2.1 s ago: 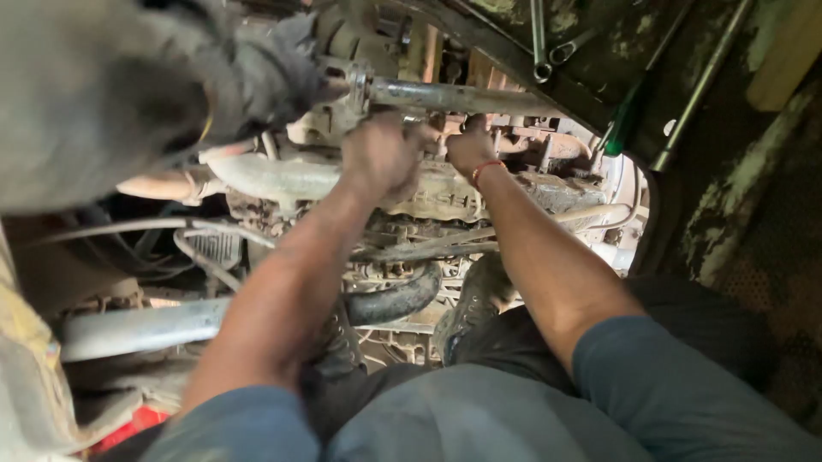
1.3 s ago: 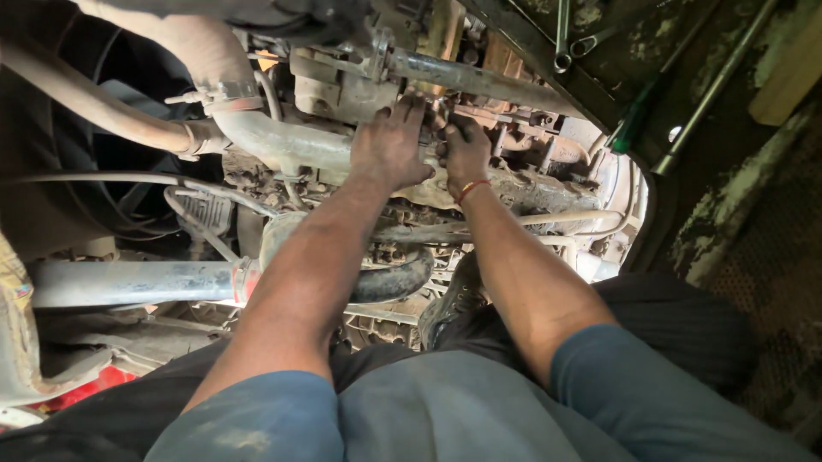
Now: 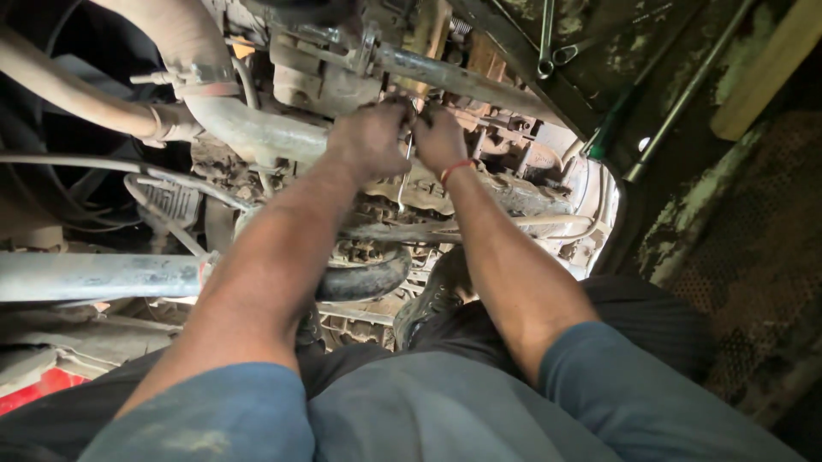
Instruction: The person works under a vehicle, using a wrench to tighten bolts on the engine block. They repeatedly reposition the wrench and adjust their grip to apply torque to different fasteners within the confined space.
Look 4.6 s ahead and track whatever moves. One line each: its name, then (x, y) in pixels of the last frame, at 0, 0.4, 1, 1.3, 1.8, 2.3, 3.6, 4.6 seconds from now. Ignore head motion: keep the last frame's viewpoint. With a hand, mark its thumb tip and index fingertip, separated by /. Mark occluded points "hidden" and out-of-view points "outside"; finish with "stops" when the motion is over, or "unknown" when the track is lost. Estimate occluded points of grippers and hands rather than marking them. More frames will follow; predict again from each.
small silver combination wrench: (406, 169) (424, 116) (416, 164) (413, 163) (451, 107) (414, 161) (414, 162) (411, 156)
left hand: (400, 163)/(397, 120) (400, 128)/(398, 117) (399, 143)/(399, 109) (400, 145)/(392, 110) (393, 138)/(389, 119) (393, 141)/(390, 117) (389, 154)/(394, 130) (381, 147)/(385, 122)
right hand: (413, 115)/(421, 114) (420, 97)/(416, 99) (427, 128)/(436, 104) (420, 128)/(431, 101) (431, 97)/(435, 100) (420, 119)/(427, 97) (417, 108)/(423, 95) (412, 117)/(419, 95)

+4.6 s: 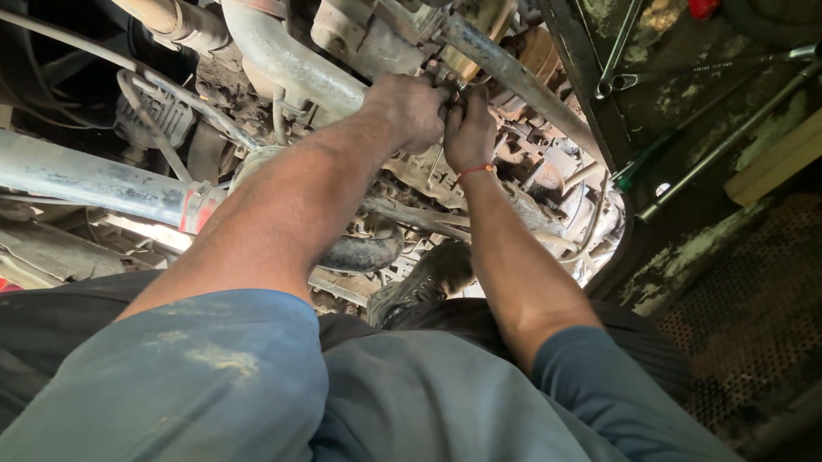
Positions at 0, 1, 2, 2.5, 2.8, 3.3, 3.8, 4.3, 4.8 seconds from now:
small silver combination wrench: (441, 144) (439, 143) (442, 146) (493, 102) (454, 146) (493, 100) (445, 147) (436, 145) (482, 128)
left hand: (425, 124)/(434, 101) (428, 125)/(430, 106) (420, 128)/(426, 107) (414, 128)/(418, 117) (417, 131)/(425, 112) (409, 132)/(415, 122) (422, 124)/(427, 106) (411, 128)/(418, 112) (409, 131)/(420, 118)
right hand: (456, 106)/(469, 87) (455, 111)/(474, 88) (457, 105)/(475, 81) (470, 93)/(470, 88) (471, 97)/(473, 88) (470, 95)/(469, 92) (460, 100)/(470, 79) (457, 90)/(459, 85) (473, 90)/(471, 92)

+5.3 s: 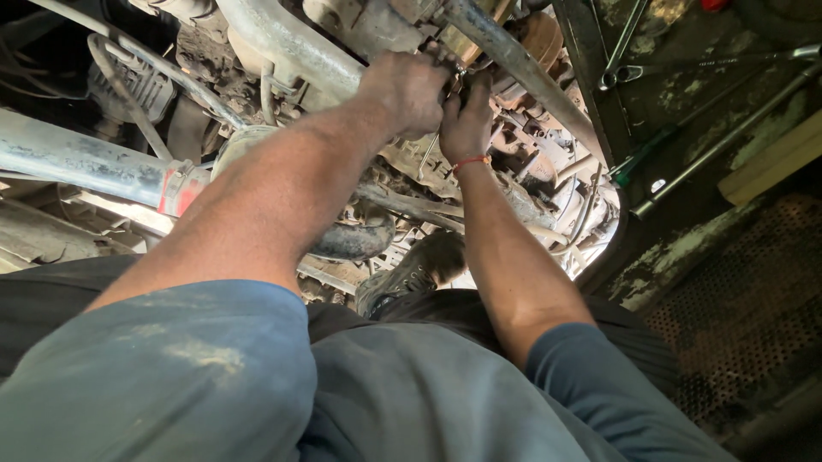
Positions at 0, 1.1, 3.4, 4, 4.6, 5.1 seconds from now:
small silver combination wrench: (437, 131) (462, 147) (435, 132) (429, 126) (497, 74) (445, 126)
left hand: (417, 112)/(424, 92) (349, 35)/(332, 15) unknown
right hand: (455, 95)/(483, 68) (465, 67)/(466, 69) (454, 81)/(459, 76) (456, 72)/(455, 73) (473, 59)/(477, 71) (460, 79)/(465, 71)

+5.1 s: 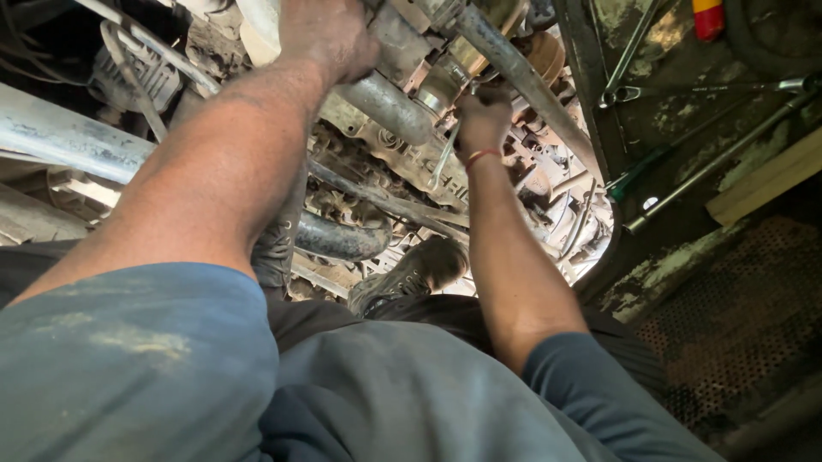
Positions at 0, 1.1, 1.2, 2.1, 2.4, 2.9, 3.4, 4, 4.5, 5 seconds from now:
small silver combination wrench: (452, 139) (494, 93) (498, 92) (440, 135) (433, 131) (486, 97) (494, 95) (450, 118) (462, 105) (447, 134)
right hand: (471, 94)/(476, 87) (481, 73)/(482, 82) (483, 72)/(484, 81) (456, 92)/(465, 86) (454, 92)/(464, 82) (473, 78)/(474, 82) (491, 78)/(495, 82) (467, 96)/(473, 88) (461, 102)/(478, 84) (466, 88)/(473, 85)

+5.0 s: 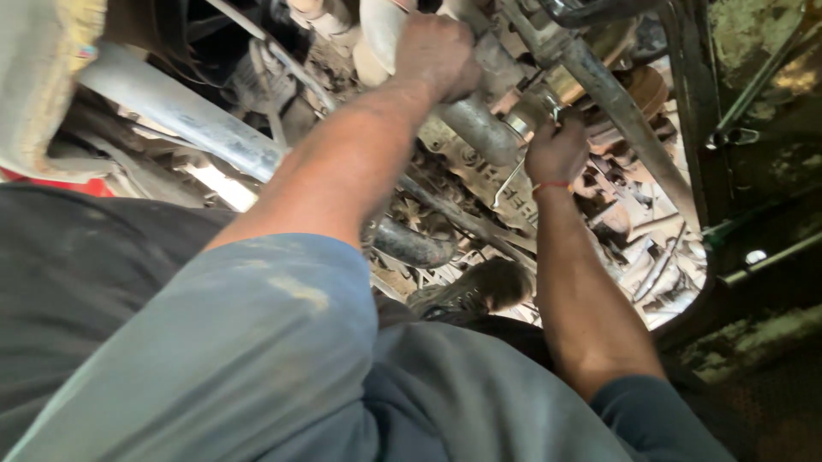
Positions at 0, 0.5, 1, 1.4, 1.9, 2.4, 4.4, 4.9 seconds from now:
small silver combination wrench: (524, 159) (588, 143) (522, 155) (511, 155) (573, 131) (524, 159) stops
right hand: (550, 117)/(557, 114) (579, 114)/(580, 120) (537, 129)/(549, 123) (534, 126)/(544, 125) (557, 110)/(554, 113) (547, 120)/(548, 112) (549, 125)/(550, 122) (548, 133)/(560, 121)

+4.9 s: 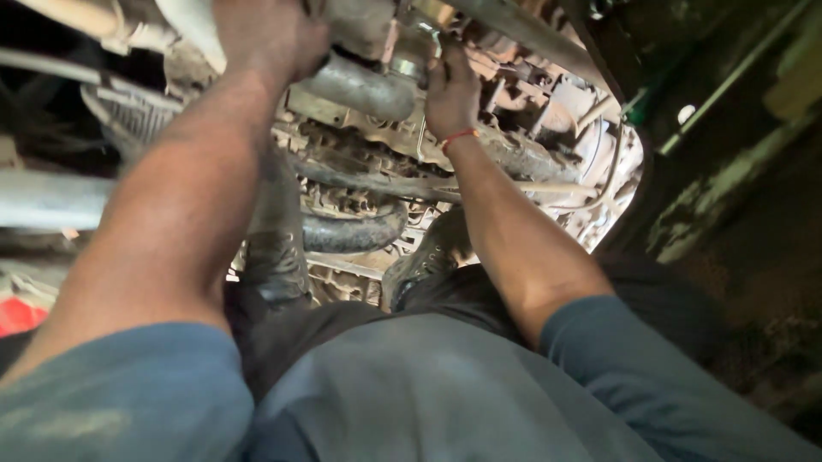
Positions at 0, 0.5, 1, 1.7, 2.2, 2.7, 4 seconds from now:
small silver combination wrench: (426, 103) (439, 81) (440, 108) (436, 94) (453, 79) (454, 56) (441, 54)
left hand: (314, 27)/(299, 7) (316, 26)/(291, 15) (321, 24)/(292, 17) (329, 26)/(288, 29) (329, 28)/(296, 26) (328, 18)/(312, 10) (328, 23)/(307, 13)
right hand: (434, 60)/(441, 41) (441, 41)/(437, 36) (452, 59)/(467, 55) (432, 87)/(450, 62) (450, 77)/(449, 72) (459, 62)/(446, 79) (447, 73)/(447, 60)

